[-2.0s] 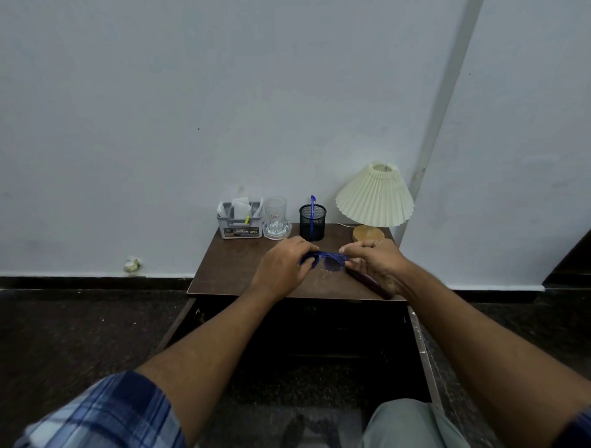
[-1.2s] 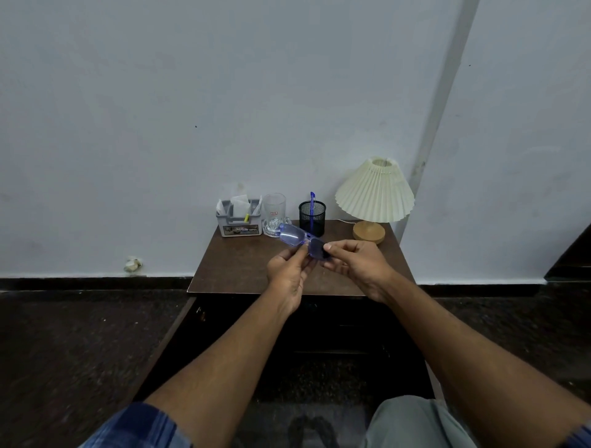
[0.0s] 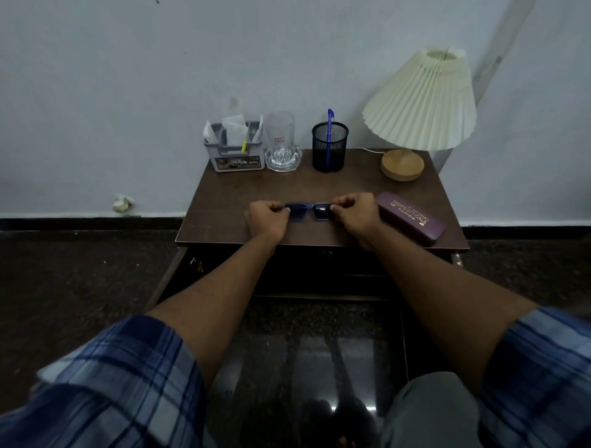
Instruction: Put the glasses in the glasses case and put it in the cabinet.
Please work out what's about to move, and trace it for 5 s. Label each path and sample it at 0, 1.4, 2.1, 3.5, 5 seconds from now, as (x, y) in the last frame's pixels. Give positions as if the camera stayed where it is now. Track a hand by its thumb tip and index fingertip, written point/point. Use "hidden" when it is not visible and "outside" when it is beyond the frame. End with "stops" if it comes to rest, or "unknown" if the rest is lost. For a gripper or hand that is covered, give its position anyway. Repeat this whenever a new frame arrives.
blue-framed glasses: (309, 211) (311, 211) (311, 211) (304, 210) (307, 238)
maroon glasses case: (410, 218) (393, 214) (304, 247) (283, 253) (313, 220)
left hand: (287, 208)/(282, 206) (390, 227)/(379, 196) (302, 266)/(296, 235) (275, 281)/(253, 226) (302, 257)/(278, 194)
right hand: (333, 206)/(332, 205) (396, 231)/(399, 206) (313, 264)/(311, 239) (309, 213)/(309, 202) (314, 234)/(308, 221)

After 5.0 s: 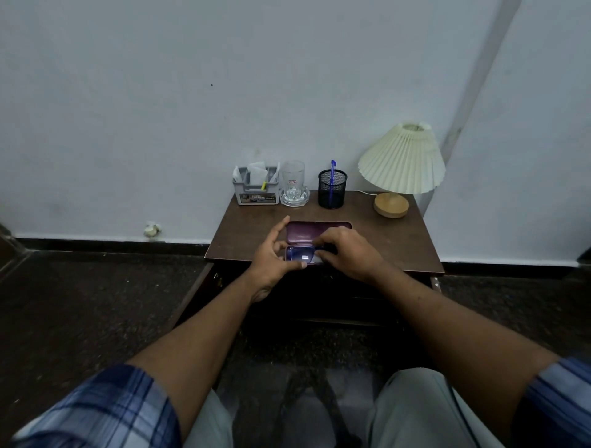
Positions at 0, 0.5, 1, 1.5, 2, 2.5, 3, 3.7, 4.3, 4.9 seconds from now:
maroon glasses case: (317, 240) (323, 244) (320, 253) (322, 249) (324, 251) (330, 258) (352, 299) hidden hidden hidden
left hand: (308, 269)/(291, 221) (314, 268)/(296, 225) (315, 263)/(307, 246) (302, 253)/(299, 238) (304, 254)/(300, 240) (312, 252)/(303, 250) (331, 298)/(323, 294) (346, 288)/(343, 288) (360, 282)/(360, 281) (321, 292)/(327, 289)
right hand: (317, 252)/(313, 242) (354, 225)/(357, 224) (341, 244)/(344, 243) (336, 246)/(343, 239) (338, 249)/(346, 241) (349, 246)/(352, 251) (369, 298)/(378, 292) (386, 288)/(391, 289) (387, 286)/(391, 287) (377, 289)/(382, 289)

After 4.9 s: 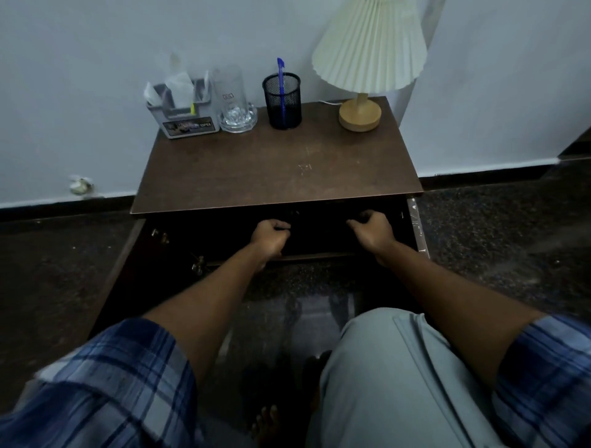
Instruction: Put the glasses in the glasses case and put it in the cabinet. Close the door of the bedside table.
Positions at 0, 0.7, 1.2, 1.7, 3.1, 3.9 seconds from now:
dark brown cabinet door: (148, 275) (149, 296) (154, 301) (188, 293) (223, 250) (221, 242)
dark brown cabinet door with chipped edge: (406, 240) (423, 351) (429, 339) (408, 356) (329, 259) (331, 240)
left hand: (284, 233)/(291, 228) (116, 277)/(103, 267) (94, 346)/(109, 345) (186, 334)/(190, 336) (259, 240)/(258, 246) (262, 227)/(263, 232)
right hand: (347, 221)/(354, 219) (376, 264)/(387, 242) (446, 296)/(433, 301) (395, 326)/(400, 342) (298, 236)/(302, 256) (291, 222)/(296, 236)

